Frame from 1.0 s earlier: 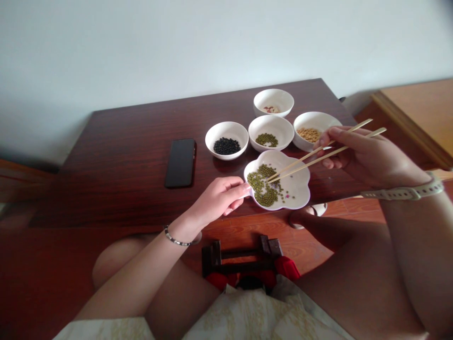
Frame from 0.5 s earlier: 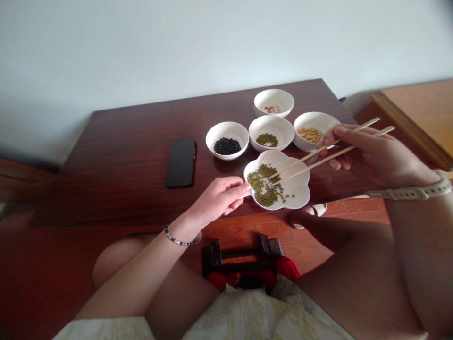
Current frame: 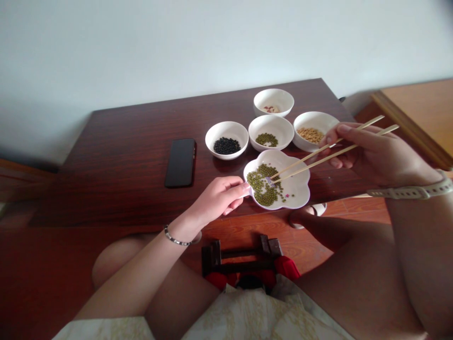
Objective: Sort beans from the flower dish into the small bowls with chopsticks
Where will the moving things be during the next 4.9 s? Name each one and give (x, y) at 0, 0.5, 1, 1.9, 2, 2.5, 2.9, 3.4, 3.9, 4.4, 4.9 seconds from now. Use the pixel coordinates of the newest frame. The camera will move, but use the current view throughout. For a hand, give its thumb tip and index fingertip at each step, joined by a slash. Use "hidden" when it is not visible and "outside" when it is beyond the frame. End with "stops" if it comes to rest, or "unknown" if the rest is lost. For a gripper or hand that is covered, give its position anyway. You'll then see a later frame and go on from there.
pair of wooden chopsticks: (333, 151) (332, 152) (334, 150) (330, 151) (333, 150) (330, 151) (345, 127) (328, 148) (326, 150) (341, 129) (325, 150)
right hand: (328, 127)/(327, 145) (327, 127)/(327, 145) (330, 127)/(329, 144) (326, 128)/(326, 145) (326, 128)/(326, 144) (326, 127)/(327, 145) (352, 104)/(352, 119) (328, 125)/(325, 141) (325, 126)/(324, 142) (350, 108)/(348, 121) (325, 126)/(324, 142)

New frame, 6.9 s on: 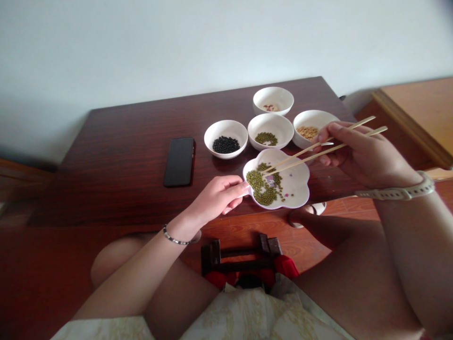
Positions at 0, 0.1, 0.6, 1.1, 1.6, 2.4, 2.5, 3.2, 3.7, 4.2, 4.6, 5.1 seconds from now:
pair of wooden chopsticks: (322, 148) (324, 147) (341, 126) (338, 133) (315, 152) (332, 137) (336, 130) (343, 114) (349, 107) (353, 108) (353, 104) (376, 95)
white bowl of black beans: (226, 140) (226, 140) (226, 140) (226, 140) (226, 140) (226, 140) (226, 140) (226, 140) (229, 135) (210, 133) (208, 136) (208, 136)
white bowl of green mung beans: (270, 131) (270, 131) (270, 131) (270, 131) (270, 131) (270, 131) (270, 131) (270, 131) (270, 131) (270, 131) (271, 130) (251, 110)
left hand: (257, 190)/(239, 200) (256, 191)/(239, 201) (257, 190)/(238, 200) (256, 193)/(238, 203) (256, 191)/(238, 201) (257, 190)/(239, 200) (256, 190)/(239, 199) (231, 164)/(224, 172) (242, 154)/(233, 120) (232, 150)/(234, 116) (255, 139)/(255, 146) (232, 125)/(238, 130)
right hand: (322, 126)/(321, 142) (324, 125)/(323, 140) (353, 105)/(351, 117) (349, 108)/(344, 123) (312, 131)/(314, 146) (342, 108)/(341, 125) (347, 103)/(347, 120) (359, 86)/(353, 104) (374, 71)/(368, 95) (374, 74)/(370, 96) (382, 67)/(371, 93) (414, 54)/(393, 86)

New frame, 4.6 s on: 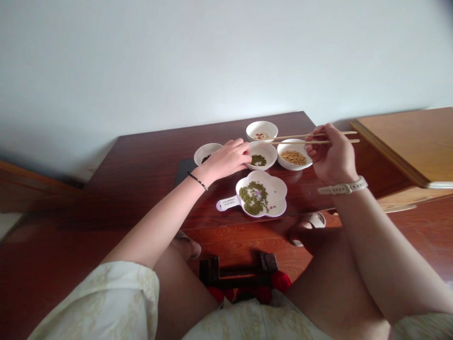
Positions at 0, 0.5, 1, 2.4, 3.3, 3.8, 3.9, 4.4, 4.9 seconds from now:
pair of wooden chopsticks: (310, 140) (324, 134) (283, 153) (276, 155) (275, 156) (274, 156) (274, 155) (274, 155) (293, 150)
white bowl of green mung beans: (259, 155) (242, 141) (223, 140) (220, 142) (226, 144) (228, 145) (228, 145) (229, 145) (231, 143)
left hand: (245, 162)/(246, 167) (227, 152)/(232, 155) (209, 154)/(215, 156) (207, 157)/(211, 160) (212, 157)/(218, 161) (214, 159)/(216, 161) (215, 159)/(216, 161) (216, 159)/(218, 161) (218, 155)/(223, 159)
right hand: (322, 118)/(319, 133) (338, 113)/(333, 130) (281, 134)/(283, 149) (273, 137)/(278, 151) (272, 136)/(278, 151) (270, 138)/(274, 153) (270, 138)/(273, 153) (271, 138)/(273, 154) (299, 131)/(302, 143)

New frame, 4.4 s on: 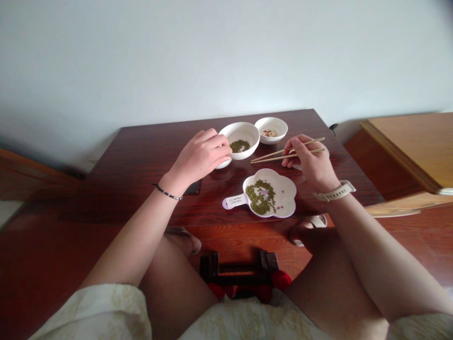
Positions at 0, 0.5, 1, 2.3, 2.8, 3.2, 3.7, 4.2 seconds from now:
pair of wooden chopsticks: (288, 153) (309, 148) (321, 143) (318, 160) (306, 166) (304, 167) (297, 170) (294, 169)
white bowl of black beans: (217, 158) (217, 158) (217, 158) (217, 158) (222, 152) (227, 153) (230, 154) (230, 154)
white bowl of green mung beans: (239, 141) (241, 139) (263, 149) (268, 154) stops
left hand: (225, 154)/(227, 157) (227, 150)/(232, 155) (249, 159)/(252, 164) (246, 162)/(256, 155) (229, 165)/(222, 138) (233, 168)/(226, 141) (232, 169)/(229, 144) (230, 169)/(230, 147)
right hand: (287, 134)/(287, 151) (319, 128)/(320, 141) (335, 122)/(332, 136) (330, 135)/(329, 149) (304, 151)/(305, 164) (301, 151)/(302, 163) (296, 153)/(297, 165) (291, 154)/(293, 166)

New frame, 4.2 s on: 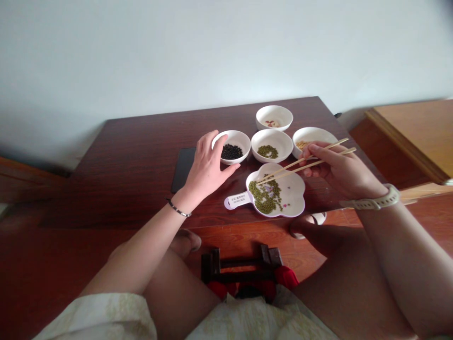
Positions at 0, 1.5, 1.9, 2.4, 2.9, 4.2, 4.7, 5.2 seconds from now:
pair of wooden chopsticks: (305, 163) (298, 169) (298, 169) (300, 169) (299, 170) (305, 170) stops
left hand: (230, 164)/(230, 139) (246, 203)/(242, 197) (246, 202)/(243, 198) (245, 202)/(242, 197) (245, 201)/(242, 197) (237, 200)/(239, 193) stops
right hand: (303, 146)/(304, 160) (295, 150)/(296, 165) (295, 150)/(296, 165) (298, 151)/(300, 164) (297, 154)/(298, 165) (303, 152)/(303, 165) stops

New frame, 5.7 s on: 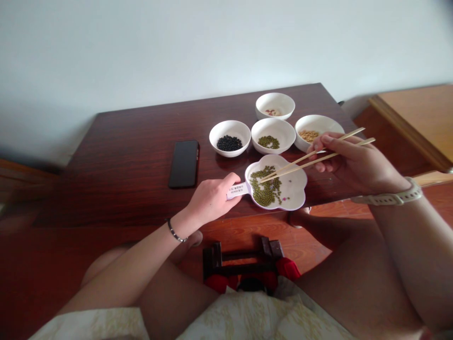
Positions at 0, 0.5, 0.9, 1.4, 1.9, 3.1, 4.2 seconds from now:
pair of wooden chopsticks: (315, 159) (313, 161) (306, 163) (330, 138) (318, 157) (318, 155) (309, 158)
left hand: (236, 195)/(238, 188) (236, 195)/(238, 189) (237, 195)/(239, 189) (236, 193)/(237, 191) (237, 193)/(237, 191) (237, 193)/(236, 192) (195, 158)/(191, 145)
right hand: (314, 138)/(314, 152) (309, 141)/(308, 158) (304, 144)/(303, 159) (336, 118)/(337, 131) (317, 138)/(317, 149) (314, 136)/(317, 151) (309, 138)/(307, 154)

